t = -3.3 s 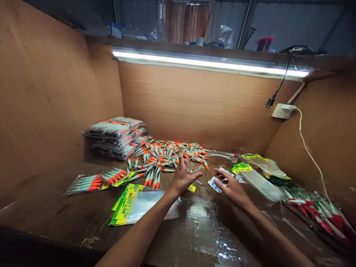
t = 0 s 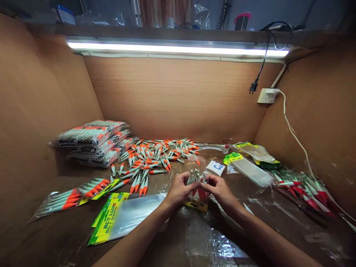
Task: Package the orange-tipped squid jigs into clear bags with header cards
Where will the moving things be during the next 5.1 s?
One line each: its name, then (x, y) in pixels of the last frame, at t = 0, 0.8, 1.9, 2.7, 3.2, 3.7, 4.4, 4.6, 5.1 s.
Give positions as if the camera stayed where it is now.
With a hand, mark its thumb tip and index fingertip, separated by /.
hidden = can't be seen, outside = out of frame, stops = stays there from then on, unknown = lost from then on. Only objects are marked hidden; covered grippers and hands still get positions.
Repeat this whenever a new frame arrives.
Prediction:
clear bag of jigs with yellow header: (196, 190) (196, 194) (194, 201) (194, 203) (194, 204) (195, 205) (191, 193) (193, 195) (202, 192)
right hand: (199, 184)/(203, 185) (213, 173)/(211, 165) (210, 187)/(206, 186) (208, 186)/(201, 185) (209, 188)/(203, 188) (214, 190)/(206, 192) (212, 169)/(211, 168) (200, 184)/(198, 185) (203, 183)/(201, 182)

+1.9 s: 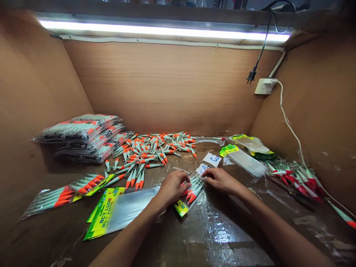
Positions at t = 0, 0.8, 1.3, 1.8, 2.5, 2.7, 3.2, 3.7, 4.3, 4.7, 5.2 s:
clear bag of jigs with yellow header: (190, 193) (190, 195) (190, 196) (191, 196) (187, 185) (189, 188) (198, 184) (193, 177) (197, 175) (193, 180) (193, 179)
left hand: (190, 184)/(189, 182) (186, 183)/(186, 180) (188, 184)/(186, 177) (190, 188)/(187, 177) (190, 178)/(190, 177) (193, 176)/(193, 176) (202, 184)/(200, 183) (196, 173)/(195, 173) stops
right hand: (206, 179)/(202, 178) (204, 178)/(197, 177) (205, 180)/(199, 180) (210, 181)/(202, 184) (208, 162)/(207, 160) (195, 177)/(193, 177) (198, 176)/(197, 175) (197, 174)/(196, 176) (197, 173)/(196, 176) (194, 177)/(193, 179) (196, 175)/(198, 178)

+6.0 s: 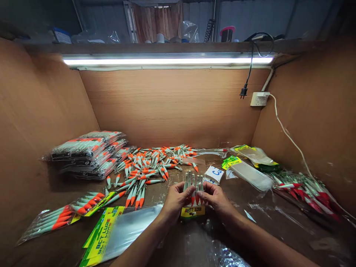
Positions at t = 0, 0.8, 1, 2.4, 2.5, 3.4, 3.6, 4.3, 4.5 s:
clear bag of jigs with yellow header: (193, 195) (197, 210) (198, 211) (201, 213) (202, 214) (202, 219) stops
left hand: (195, 188)/(196, 189) (202, 199)/(200, 198) (200, 197)/(198, 199) (200, 203)/(196, 204) (200, 204)/(195, 204) (201, 206)/(196, 206) (201, 210)/(195, 210) (202, 209)/(198, 203) (205, 214)/(201, 211)
right hand: (198, 193)/(197, 192) (205, 187)/(199, 183) (205, 186)/(198, 183) (205, 188)/(199, 186) (205, 189)/(199, 187) (206, 190)/(203, 191) stops

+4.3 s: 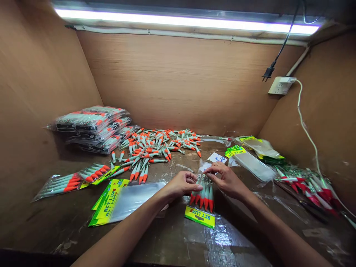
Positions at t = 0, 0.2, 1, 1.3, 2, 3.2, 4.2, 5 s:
clear bag of jigs with yellow header: (202, 200) (203, 200) (198, 196) (199, 195) (200, 202) (200, 199) (198, 204) (200, 209)
thin adhesive backing strip: hidden hidden hidden hidden hidden (213, 158) (267, 150) hidden
left hand: (204, 190)/(199, 184) (206, 194)/(202, 191) (205, 188)/(203, 184) (204, 188)/(203, 181) (206, 191)/(204, 181) (199, 171)/(203, 170) (197, 171)/(201, 166) (198, 180)/(199, 179)
right hand: (208, 174)/(205, 175) (208, 174)/(204, 176) (210, 172)/(206, 173) (210, 172)/(204, 172) (208, 175)/(202, 177) (210, 168)/(206, 162) (258, 142)/(248, 145) (206, 179)/(206, 180)

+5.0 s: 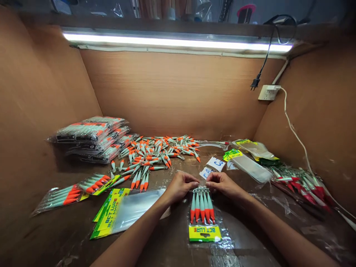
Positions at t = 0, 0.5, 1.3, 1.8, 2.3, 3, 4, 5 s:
white paper sleeve with blue writing: (212, 168) (212, 168) (212, 168) (212, 168) (212, 168) (203, 181) (194, 181) (189, 185)
clear bag of jigs with yellow header: (202, 212) (202, 216) (201, 221) (200, 225) (66, 189) (56, 179) stops
orange-tipped squid jig: hidden hidden hidden hidden hidden hidden (208, 183) (191, 190)
left hand: (199, 185)/(200, 184) (204, 204)/(204, 184) (195, 238)/(202, 201) (200, 210)/(195, 195) (66, 178)/(49, 174) (161, 190)/(165, 165) (190, 196)/(188, 171) (185, 199)/(184, 174)
right hand: (207, 184)/(207, 185) (207, 189)/(203, 190) (224, 213)/(209, 210) (222, 191)/(214, 185) (222, 190)/(215, 183) (207, 176)/(201, 173) (214, 183)/(213, 183) (187, 155)/(189, 155)

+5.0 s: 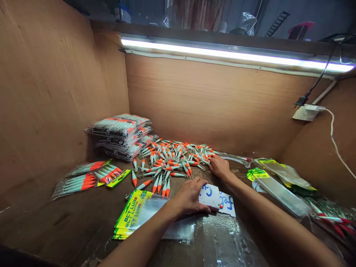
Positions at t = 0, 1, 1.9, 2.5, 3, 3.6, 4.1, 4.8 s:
white paper sleeve with blue writing: (216, 200) (215, 194) (216, 189) (212, 190) (219, 200) (220, 200) (218, 198) (218, 203)
orange-tipped squid jig: (219, 206) hidden (220, 197) (223, 201) (223, 210) (223, 210) (222, 207) (221, 213)
orange-tipped squid jig: (210, 158) hidden (219, 193) (221, 199) (223, 205) (222, 205) (222, 203) (222, 209)
orange-tipped squid jig: hidden hidden (213, 150) (224, 195) (223, 199) (222, 201) (222, 198) (222, 204)
orange-tipped squid jig: hidden hidden hidden hidden (193, 163) (211, 156) (232, 190) (222, 198)
left hand: (213, 216)/(211, 186) (214, 213)/(211, 183) (211, 207)/(205, 177) (214, 209)/(209, 180) (213, 219)/(210, 187) (213, 219)/(210, 186) (211, 213)/(209, 185) (210, 219)/(209, 189)
right hand: (210, 165)/(211, 165) (224, 196)/(225, 199) (216, 149)/(216, 150) (221, 189)/(218, 190) (196, 164)/(197, 165) (212, 155)/(212, 154) (243, 193)/(240, 193) (220, 182)/(219, 185)

